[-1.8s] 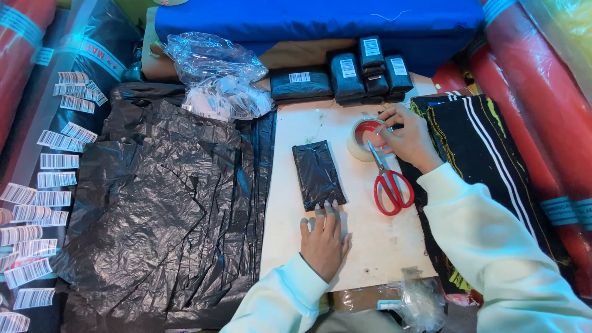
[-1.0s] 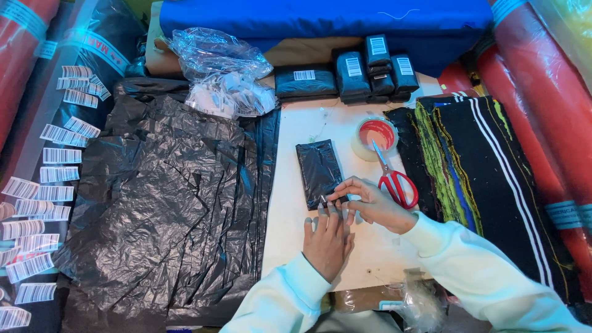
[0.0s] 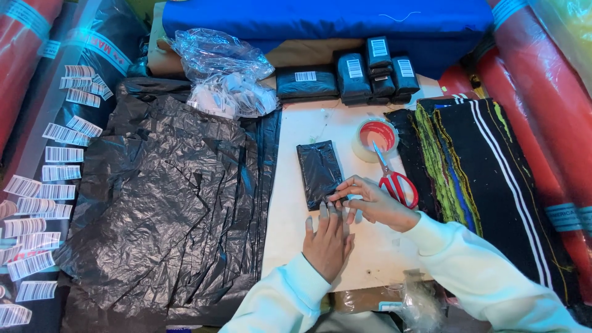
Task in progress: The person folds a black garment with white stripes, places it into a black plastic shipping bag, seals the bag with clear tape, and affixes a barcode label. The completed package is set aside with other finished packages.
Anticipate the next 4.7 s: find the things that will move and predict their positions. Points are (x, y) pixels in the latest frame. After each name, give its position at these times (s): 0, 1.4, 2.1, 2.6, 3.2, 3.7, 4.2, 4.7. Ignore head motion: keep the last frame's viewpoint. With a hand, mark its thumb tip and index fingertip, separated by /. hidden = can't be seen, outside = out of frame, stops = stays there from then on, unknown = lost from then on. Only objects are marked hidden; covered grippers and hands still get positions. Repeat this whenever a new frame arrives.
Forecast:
small black plastic-wrapped package: (320, 173) (320, 173) (320, 173) (320, 173) (324, 174) (324, 171) (322, 192) (317, 192)
left hand: (352, 234)/(340, 208) (351, 231)/(340, 216) (343, 226)/(330, 199) (325, 220)/(318, 203) (321, 188)/(301, 164) (301, 181)/(294, 157) (323, 200)/(308, 165) (326, 199)/(291, 162)
right hand: (342, 200)/(338, 194) (347, 217)/(327, 196) (354, 213)/(343, 192) (356, 212)/(347, 200) (333, 198)/(344, 156) (342, 192)/(341, 177) (331, 202)/(322, 175) (330, 213)/(321, 182)

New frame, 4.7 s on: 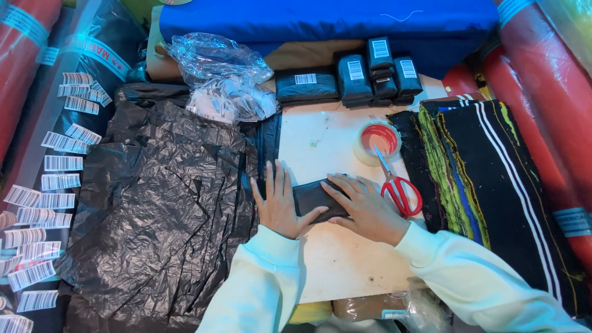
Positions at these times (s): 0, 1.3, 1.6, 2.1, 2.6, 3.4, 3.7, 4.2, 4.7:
small black plastic-wrapped package: (316, 199) (327, 203) (326, 204) (331, 207) (327, 202) stops
white barcode label: (81, 105) (81, 105) (81, 105) (81, 105) (81, 105) (81, 105) (81, 105) (77, 104) (202, 114)
left hand: (325, 207)/(290, 168) (301, 183)/(304, 207) (294, 181)/(296, 209) (291, 186)/(305, 173) (327, 205)/(327, 181) (234, 154)/(215, 131) (98, 114)/(101, 111) (82, 115)/(87, 104) (180, 129)/(195, 118)
right hand: (330, 221)/(321, 188) (351, 188)/(347, 189) (344, 184)/(339, 187) (352, 178)/(339, 183) (328, 215)/(324, 184) (325, 217)/(322, 182) (325, 217)/(322, 179) (324, 216)/(322, 178) (324, 217)/(321, 183)

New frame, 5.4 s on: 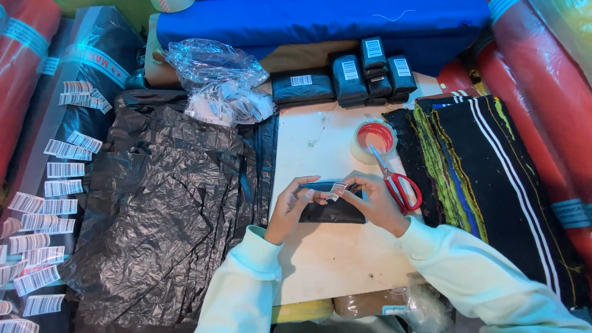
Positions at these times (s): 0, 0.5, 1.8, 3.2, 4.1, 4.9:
small black plastic-wrapped package: (331, 205) (331, 205) (333, 209) (332, 209) (324, 199) (322, 194)
white barcode label: (337, 191) (335, 195) (336, 205) (332, 206) (327, 199) (322, 193)
left hand: (309, 192)/(319, 178) (321, 203)/(322, 185) (326, 230)/(316, 187) (320, 208)/(312, 179) (314, 199)/(307, 180) (315, 192)/(309, 171)
right hand: (337, 191)/(338, 189) (338, 191)/(336, 196) (341, 202)/(335, 197) (336, 204)/(332, 193) (321, 228)/(314, 195) (330, 215)/(323, 185)

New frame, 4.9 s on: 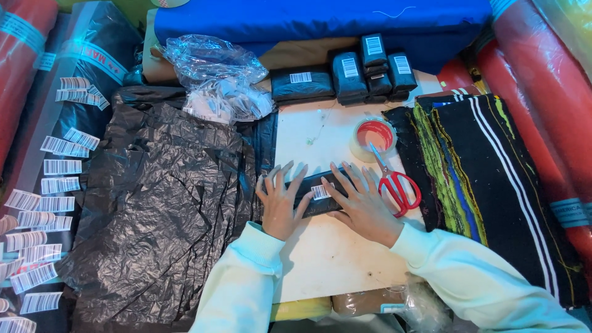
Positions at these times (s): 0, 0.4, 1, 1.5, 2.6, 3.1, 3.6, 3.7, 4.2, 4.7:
small black plastic-wrapped package: (320, 192) (323, 186) (323, 188) (324, 194) (326, 201) (323, 207) (312, 144) (299, 111) (303, 72) (306, 103)
white barcode label: (320, 191) (324, 186) (322, 188) (324, 194) (326, 205) (323, 207) (313, 144) (304, 110) (305, 69) hidden
left hand: (313, 191)/(307, 169) (319, 196)/(323, 179) (324, 213)/(306, 169) (323, 217)/(304, 182) (314, 196)/(291, 160) (301, 189)/(307, 206) (286, 134)/(288, 137) (277, 99)/(276, 101) (286, 67)/(270, 48) (327, 122)/(318, 94)
right hand: (328, 213)/(321, 184) (329, 209)/(327, 180) (322, 224)/(309, 195) (325, 222)/(312, 196) (331, 196)/(336, 186) (362, 183)/(354, 193) (362, 165)/(329, 179) (358, 167)/(326, 183) (355, 169)/(327, 189) (346, 177)/(324, 194)

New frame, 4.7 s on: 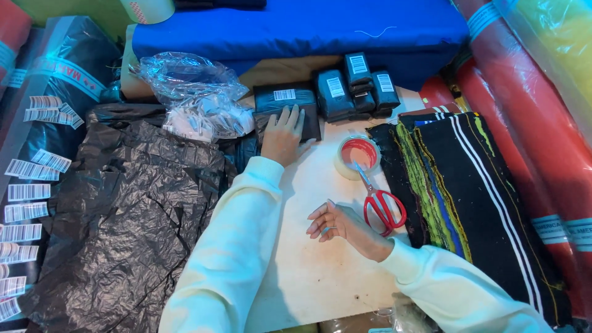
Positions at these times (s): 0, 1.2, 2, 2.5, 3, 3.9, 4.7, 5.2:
small black plastic-wrapped package: (289, 124) (286, 94) stops
rectangular black plastic sheet: hidden hidden hidden hidden hidden (259, 242) (275, 234) (277, 242)
irregular black plastic sheet: hidden hidden hidden hidden (143, 255) (255, 236) (266, 227) (270, 230)
left hand: (311, 141)/(302, 114) (299, 115)/(316, 91) (251, 206)/(237, 164) (178, 272)/(162, 245) (174, 246)/(152, 230) (315, 285)/(322, 255) (200, 244)/(196, 242) (236, 246)/(211, 228)
right hand: (330, 200)/(309, 217) (324, 210)/(307, 226) (319, 217)/(306, 230) (316, 225)/(304, 233) (315, 227)/(305, 236) (313, 232)/(307, 228) (328, 208)/(335, 212) (326, 227)/(317, 227)

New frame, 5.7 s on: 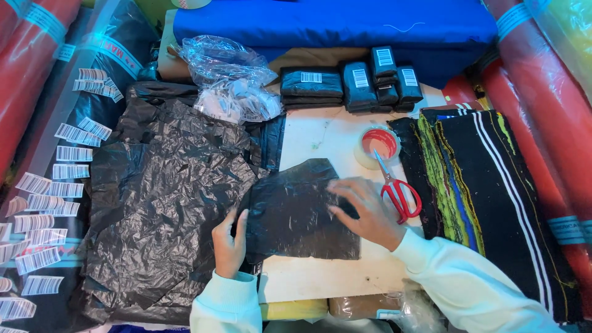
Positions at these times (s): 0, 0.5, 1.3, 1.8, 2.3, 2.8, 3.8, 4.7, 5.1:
rectangular black plastic sheet: (303, 224) (312, 210) (313, 211) (313, 211) (311, 212) (311, 212) (302, 204) hidden hidden
irregular black plastic sheet: (291, 203) (229, 199) (211, 202) (202, 202) (193, 194) (193, 194) (193, 194) hidden hidden
left hand: (245, 215)/(242, 205) (178, 224)/(168, 209) (161, 236)/(130, 223) (210, 255)/(195, 219) (220, 219)/(198, 199) (281, 247)/(280, 244) (283, 236)/(283, 219) (231, 230)/(213, 205) (216, 214)/(209, 204)
right hand: (330, 209)/(329, 190) (326, 225)/(318, 200) (326, 230)/(316, 211) (326, 231)/(315, 212) (326, 227)/(321, 216) (326, 222)/(330, 221) (328, 215)/(326, 216) (325, 217)/(325, 219) (323, 221)/(323, 223)

